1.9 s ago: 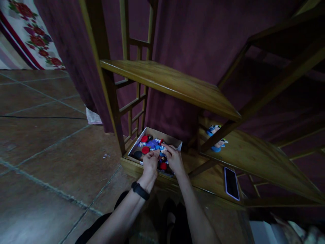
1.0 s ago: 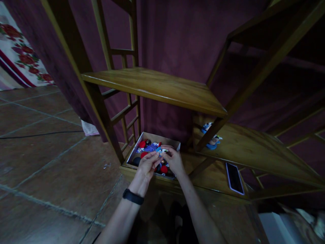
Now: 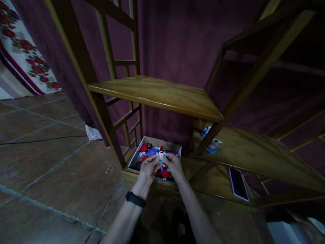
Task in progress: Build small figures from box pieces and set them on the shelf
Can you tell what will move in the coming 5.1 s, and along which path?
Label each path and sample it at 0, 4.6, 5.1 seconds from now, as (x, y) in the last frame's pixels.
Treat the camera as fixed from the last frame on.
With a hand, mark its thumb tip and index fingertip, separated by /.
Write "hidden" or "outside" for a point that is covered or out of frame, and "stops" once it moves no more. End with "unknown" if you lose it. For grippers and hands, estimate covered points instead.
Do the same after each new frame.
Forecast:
small blue and white toy figure: (162, 157) outside outside
right hand: (162, 158)/(160, 156) outside outside

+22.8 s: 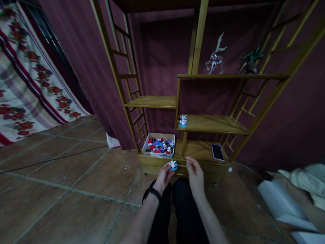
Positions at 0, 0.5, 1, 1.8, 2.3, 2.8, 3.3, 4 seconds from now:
right hand: (188, 164)/(187, 160) (175, 166)/(174, 163) stops

